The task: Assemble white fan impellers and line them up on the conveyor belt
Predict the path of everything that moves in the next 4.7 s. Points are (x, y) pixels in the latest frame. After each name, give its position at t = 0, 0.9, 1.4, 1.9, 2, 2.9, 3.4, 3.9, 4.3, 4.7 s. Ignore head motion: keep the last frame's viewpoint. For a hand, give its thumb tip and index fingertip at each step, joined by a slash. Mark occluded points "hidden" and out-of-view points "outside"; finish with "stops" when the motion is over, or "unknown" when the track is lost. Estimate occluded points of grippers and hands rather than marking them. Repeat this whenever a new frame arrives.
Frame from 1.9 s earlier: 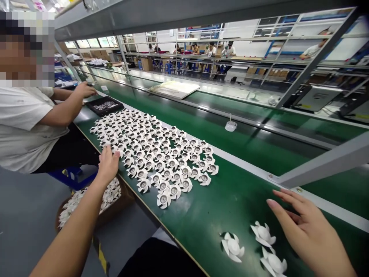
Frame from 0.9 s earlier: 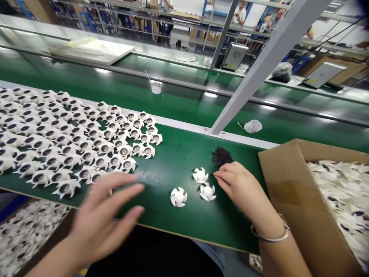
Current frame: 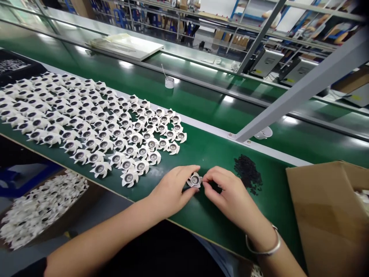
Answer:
white fan impeller: (194, 181) (191, 178) (196, 178) (208, 159) (208, 154) (209, 156) hidden hidden hidden hidden
white fan impeller: (223, 180) (223, 180) (223, 180) (223, 180) (223, 180) (223, 180) (225, 181) (221, 175) (219, 169) (215, 162)
white wired fan housing: (264, 133) (264, 133) (248, 138) (229, 144) (233, 148) (223, 145) (180, 78) stops
left hand: (195, 188)/(200, 170) (188, 182)/(196, 168) (192, 184)/(202, 167) (203, 168)/(209, 147) (209, 164)/(212, 141) (207, 152)/(211, 150) (224, 184)/(231, 181) (227, 177)/(227, 178) (218, 176)/(224, 180) (214, 172)/(226, 169)
right hand: (205, 183)/(204, 187) (198, 184)/(195, 185) (223, 126)/(219, 115) (226, 142)/(228, 142) (229, 149)/(230, 147) (212, 161)/(207, 157) (244, 174)/(242, 181) (244, 175)/(233, 177) (240, 174)/(234, 173) (237, 171)/(232, 169)

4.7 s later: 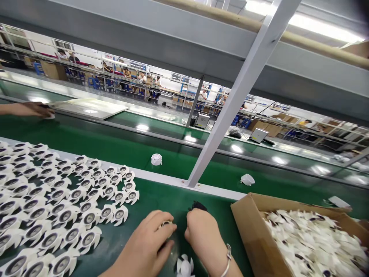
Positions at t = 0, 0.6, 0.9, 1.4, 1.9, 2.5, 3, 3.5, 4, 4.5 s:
white fan impeller: (184, 267) (184, 267) (184, 267) (184, 267) (184, 267) (184, 267) (184, 267) (184, 267) (180, 251) (164, 260)
white wired fan housing: (247, 179) (247, 179) (247, 179) (247, 179) (215, 174) (180, 208) (168, 220) (171, 185) (171, 185) (165, 183)
left hand: (165, 240)/(177, 231) (165, 238)/(168, 209) (164, 237)/(168, 209) (164, 235)/(168, 213) (167, 232)/(171, 228) (164, 222)/(166, 208) (167, 214)/(167, 216) outside/(191, 265) (176, 239)/(172, 250) outside/(173, 250)
right hand: (193, 227)/(190, 225) (173, 228)/(172, 232) (171, 227)/(170, 231) (182, 215)/(178, 219) (214, 170)/(219, 167) (182, 216)/(185, 208) (173, 232)/(168, 223) (197, 211)/(195, 206) (201, 238)/(200, 249) (177, 196)/(176, 199)

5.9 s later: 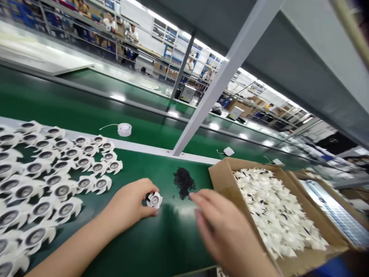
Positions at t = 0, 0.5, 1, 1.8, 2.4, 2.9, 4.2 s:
white fan impeller: (155, 200) (155, 199) (155, 199) (157, 201) (147, 203) hidden hidden
white wired fan housing: (229, 152) (227, 148) (243, 133) (157, 196) (145, 204) (155, 111) (155, 111)
right hand: (199, 207)/(189, 192) (224, 142)/(226, 140) (240, 134)/(244, 130) (161, 204)/(157, 201) (157, 203)/(149, 200) (265, 188)/(270, 173) (243, 175)/(260, 169)

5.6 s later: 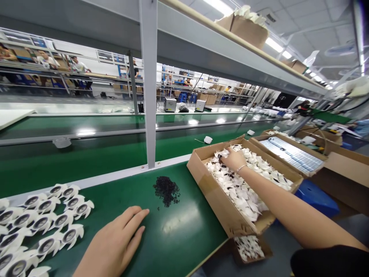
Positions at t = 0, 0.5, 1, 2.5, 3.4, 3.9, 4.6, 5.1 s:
handful of white fan impellers: (225, 155) (241, 146) (239, 167) (133, 246) stops
white fan impeller: hidden hidden hidden outside outside (116, 194) (124, 194) (125, 194)
left hand: (141, 228)/(147, 213) (139, 230)/(150, 216) (143, 234)/(149, 211) (103, 234)/(111, 219) outside (118, 195)/(117, 187) (126, 194)/(126, 187) (122, 197)/(128, 190)
right hand: (223, 158)/(227, 150) (237, 149)/(240, 145) (228, 168)/(223, 164) (156, 242)/(149, 234) (157, 224)/(152, 213) (162, 217)/(152, 212) (159, 193)/(159, 198) (132, 191)/(131, 195)

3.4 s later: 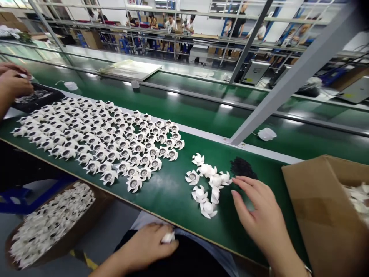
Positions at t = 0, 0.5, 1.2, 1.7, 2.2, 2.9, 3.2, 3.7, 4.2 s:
white fan impeller: (168, 238) (203, 144) (207, 148) (207, 149) (206, 149) (208, 148) (207, 144) (208, 146) (210, 142)
white wired fan housing: (266, 134) (266, 134) (266, 134) (266, 134) (266, 134) (215, 113) (216, 124) (212, 123) (211, 123)
left hand: (171, 240)/(171, 234) (205, 147)/(204, 140) (210, 149)/(209, 144) (205, 150)/(210, 147) (202, 150)/(209, 147) (208, 153)/(205, 138) (202, 138)/(205, 134) (205, 141)/(209, 140) (205, 142)/(206, 145)
right hand: (234, 192)/(231, 180) (237, 190)/(228, 178) (236, 168)/(234, 172) (215, 150)/(213, 153) (210, 151)/(208, 153) (214, 122)/(215, 117) (219, 145)/(220, 140) (209, 152)/(208, 146) (216, 144)/(213, 138)

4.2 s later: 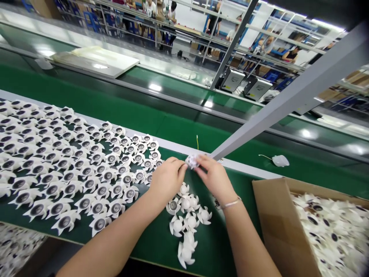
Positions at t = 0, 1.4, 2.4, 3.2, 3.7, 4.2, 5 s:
white wired fan housing: (193, 161) (139, 104) stops
white fan impeller: hidden (194, 184) (194, 183) (195, 182) (194, 180) (192, 173) hidden
white wired fan housing: (280, 161) (280, 161) (280, 161) (215, 180) (196, 176) (194, 169) (189, 129)
left hand: (186, 166)/(187, 166) (193, 189)/(199, 176) (194, 191)/(198, 177) (196, 173)/(197, 168) (192, 172)/(195, 170) (191, 175)/(192, 166) (185, 178)/(187, 173)
right hand: (198, 166)/(194, 159) (203, 186)/(202, 190) (238, 164)/(240, 154) (218, 186)/(221, 175) (198, 184)/(195, 178) (198, 184)/(193, 177) (213, 201)/(213, 207)

